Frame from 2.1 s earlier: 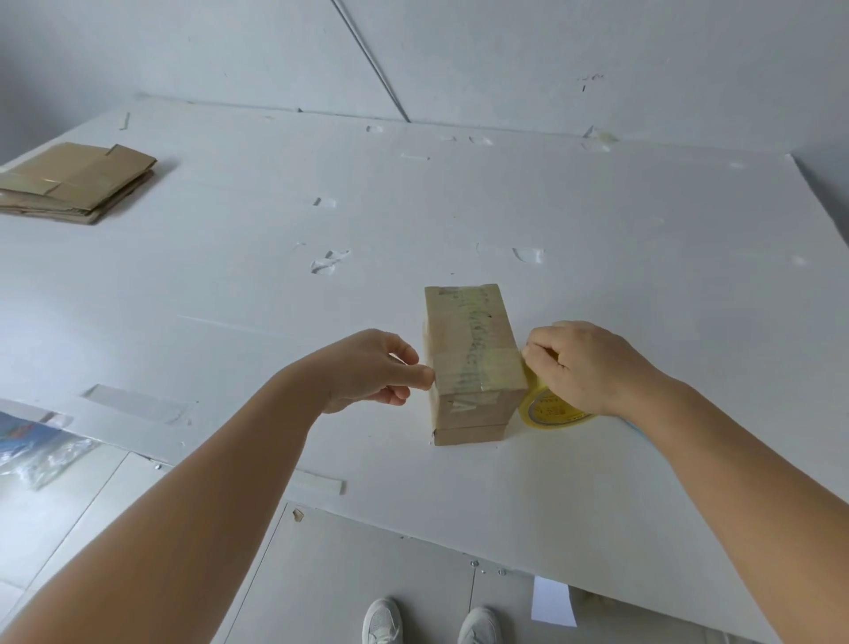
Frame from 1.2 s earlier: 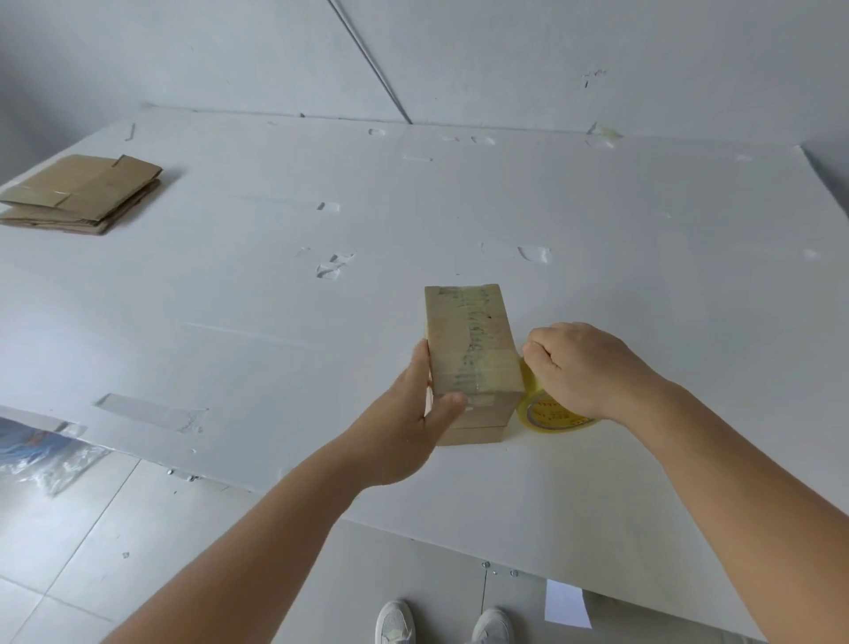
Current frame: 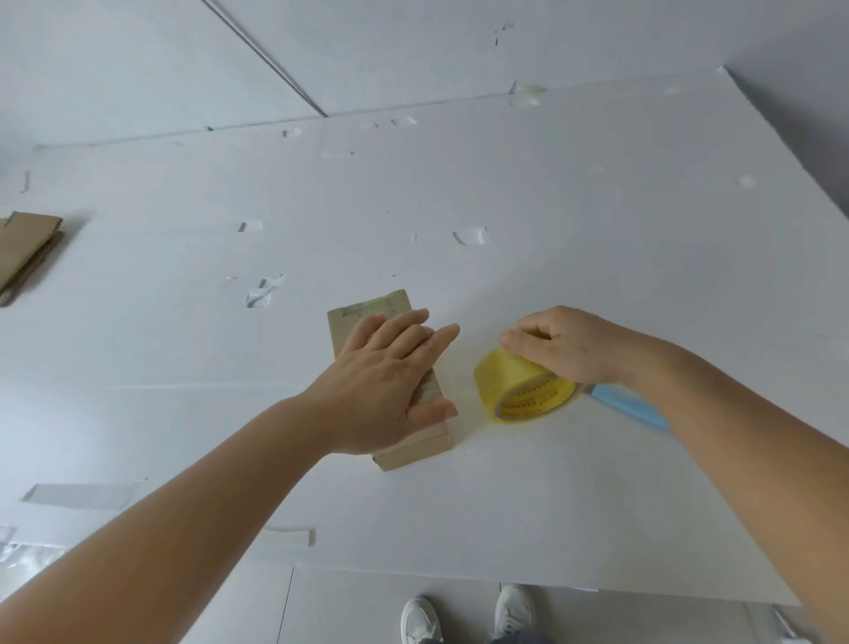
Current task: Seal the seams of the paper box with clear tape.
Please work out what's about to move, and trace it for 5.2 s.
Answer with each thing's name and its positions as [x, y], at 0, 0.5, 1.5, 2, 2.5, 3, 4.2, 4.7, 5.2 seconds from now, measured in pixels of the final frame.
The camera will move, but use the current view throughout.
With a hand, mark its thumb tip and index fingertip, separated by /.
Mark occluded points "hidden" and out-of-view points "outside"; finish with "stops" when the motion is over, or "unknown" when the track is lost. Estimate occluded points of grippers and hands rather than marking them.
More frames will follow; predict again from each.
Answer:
small narrow cardboard box: [390, 380] [395, 406] [395, 406] [395, 406] [395, 406] [395, 406] [389, 409] [372, 435] [372, 435]
yellowish roll of clear tape: [525, 384] [520, 372] [538, 327] [530, 318] [527, 313] [530, 297] [431, 256] [420, 253] [475, 281]
knife with light blue handle: [614, 400] [614, 400] [597, 390] [597, 422] [526, 396] [547, 406] [536, 449] stops
left hand: [457, 399]/[456, 317] [496, 347]/[506, 315] [490, 347]/[505, 338] [492, 334]/[502, 330] [496, 333]/[499, 328] [495, 322]/[500, 313] [411, 305]/[414, 288] [407, 301]/[412, 284] [433, 313]/[466, 298]
right hand: [496, 333]/[529, 363] [487, 332]/[515, 355] [612, 390]/[604, 393] [600, 418]/[622, 444] [543, 376]/[552, 399] [542, 396]/[552, 404] [446, 358]/[438, 381] [448, 322]/[467, 295] [461, 266]/[478, 308]

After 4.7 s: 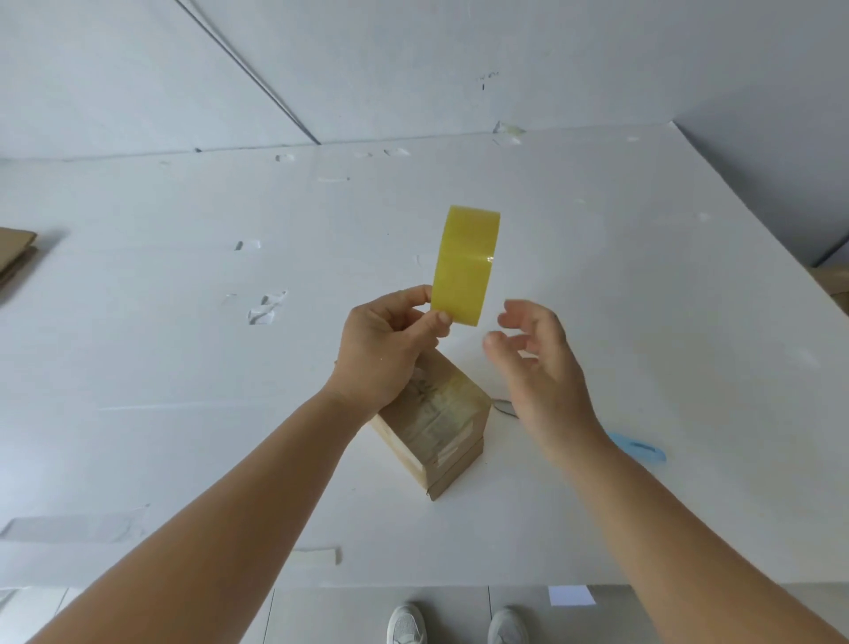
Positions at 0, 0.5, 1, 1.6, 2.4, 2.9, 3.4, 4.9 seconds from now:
small narrow cardboard box: [432, 420] [432, 420] [432, 420] [432, 432] [421, 428] [416, 412] [409, 357] [601, 167]
yellowish roll of clear tape: [466, 264] [520, 290] [531, 304] [560, 356] stops
left hand: [446, 310]/[453, 294] [474, 320]/[504, 306] [485, 355]/[462, 324] [433, 369]/[405, 318] [354, 343]/[375, 378] [365, 327]/[367, 352] [361, 268]/[368, 299] [567, 208]/[577, 189]
right hand: [488, 328]/[500, 305] [502, 277]/[522, 314] [513, 305]/[538, 332] [436, 397]/[434, 353] [458, 386]/[438, 408] [412, 475]/[440, 348] [403, 387]/[437, 297] [623, 207]/[633, 167]

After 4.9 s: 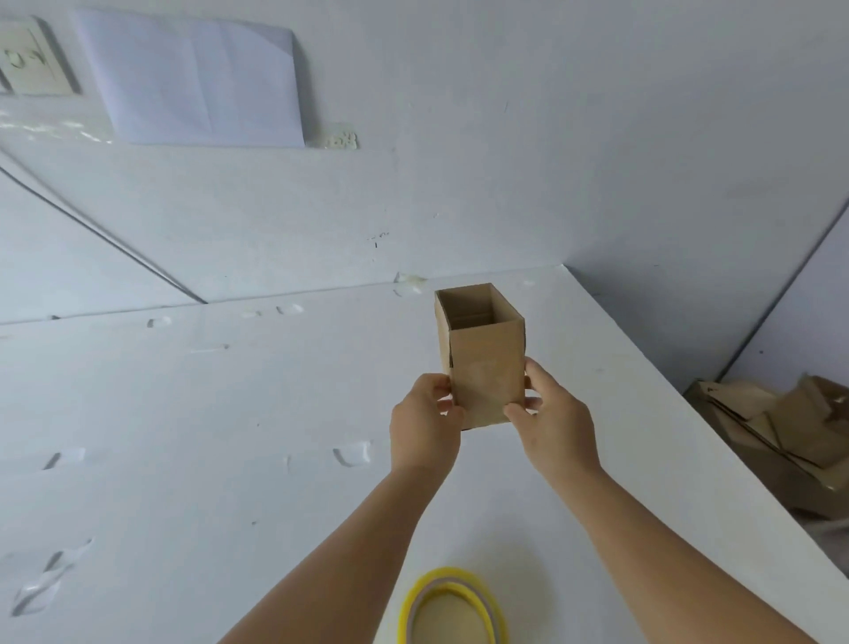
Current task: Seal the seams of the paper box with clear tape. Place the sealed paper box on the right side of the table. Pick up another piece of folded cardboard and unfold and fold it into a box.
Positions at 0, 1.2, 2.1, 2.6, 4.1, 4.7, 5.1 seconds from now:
left hand: [447, 411]/[456, 386] [450, 440]/[433, 402] outside outside outside outside outside
right hand: [510, 405]/[513, 359] [490, 450]/[512, 402] outside outside outside outside outside

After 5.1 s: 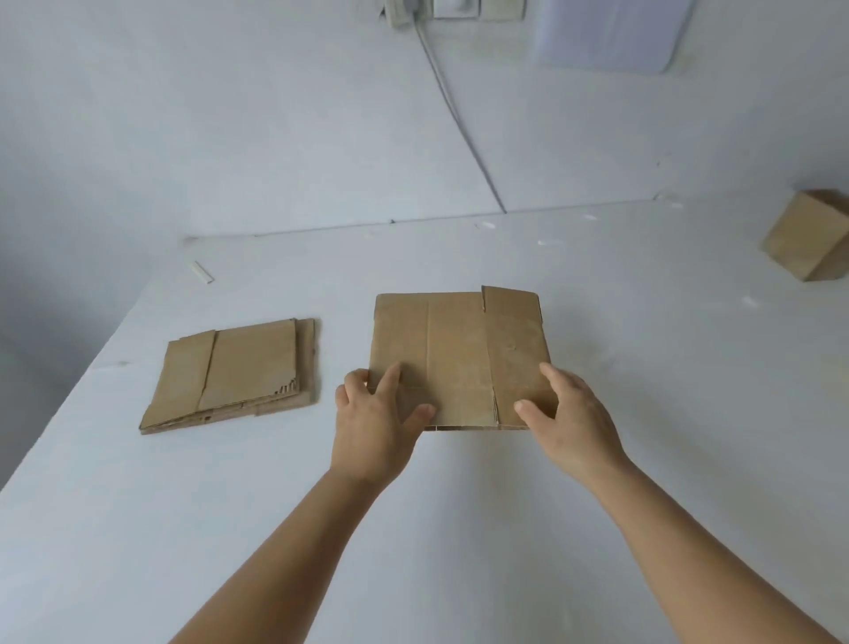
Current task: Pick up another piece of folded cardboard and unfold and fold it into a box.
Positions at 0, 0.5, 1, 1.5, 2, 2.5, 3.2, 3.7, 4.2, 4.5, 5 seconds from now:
wider foldable cardboard box: [459, 359] [820, 438] outside outside outside outside outside outside outside outside outside
left hand: [429, 401]/[398, 361] [825, 518]/[743, 429] outside outside outside outside outside outside outside outside outside
right hand: [519, 396]/[543, 356] outside outside outside outside outside outside outside outside outside outside

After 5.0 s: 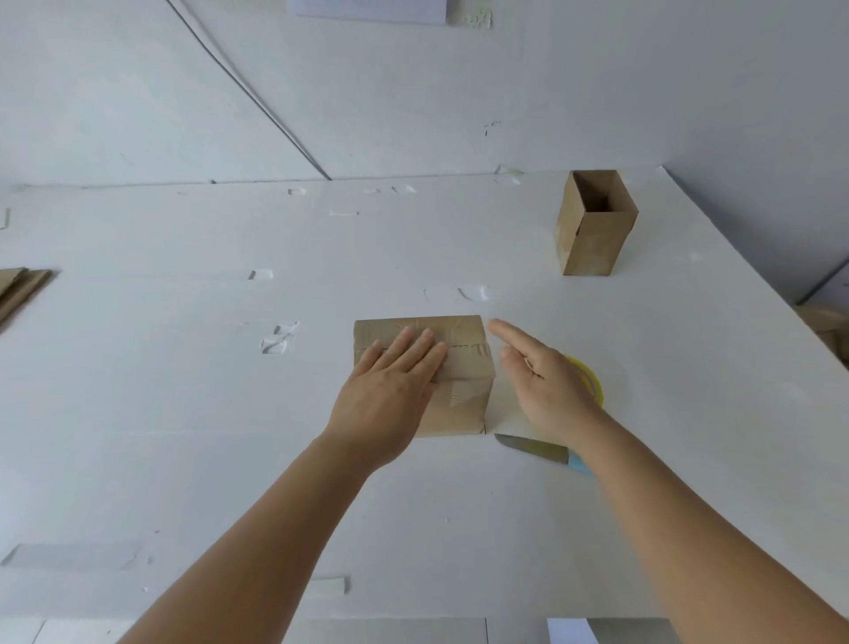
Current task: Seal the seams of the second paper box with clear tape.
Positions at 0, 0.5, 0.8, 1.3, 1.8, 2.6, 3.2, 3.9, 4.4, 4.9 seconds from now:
yellowish roll of clear tape: [582, 385] [562, 392] [562, 340] [440, 280] [433, 274] [424, 277] [409, 282] [403, 295] [404, 296] [389, 298]
left hand: [432, 372]/[443, 331] [429, 373]/[441, 332] [430, 373]/[442, 330] [420, 369]/[398, 294] [401, 320]/[403, 304] [390, 288]/[385, 315] [364, 307]/[362, 323] [334, 329]/[334, 334] [317, 338]/[324, 335] [335, 353]/[337, 358]
right hand: [506, 346]/[487, 321] [580, 422]/[552, 421] [559, 364]/[562, 369] [435, 309]/[430, 300] [419, 312]/[423, 301] [408, 319]/[422, 297] [433, 300]/[442, 235] [433, 289]/[429, 242] [425, 291]/[435, 264] [413, 299]/[419, 265]

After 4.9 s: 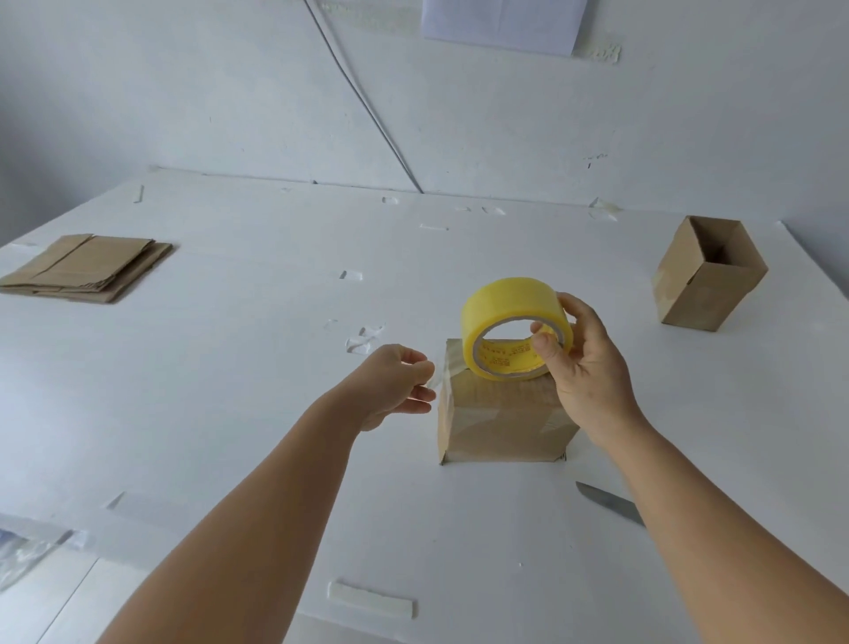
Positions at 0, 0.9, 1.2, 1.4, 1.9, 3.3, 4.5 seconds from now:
yellowish roll of clear tape: [516, 328] [502, 327] [556, 329] [606, 331] [650, 371] [626, 399] [651, 393]
wider foldable cardboard box: [505, 405] [507, 405] [514, 401] [514, 402] [518, 400] [496, 396] [519, 417]
left hand: [432, 369]/[432, 374] [530, 413]/[486, 317] [514, 417]/[466, 315] [509, 414]/[466, 312] [511, 420]/[470, 313] [594, 418]/[594, 330] [628, 388]/[635, 389]
right hand: [532, 332]/[544, 298] [512, 337]/[526, 310] [562, 328]/[571, 305] [617, 287]/[608, 292] [623, 324]/[628, 332] [606, 376]/[607, 378] [697, 355]/[697, 359]

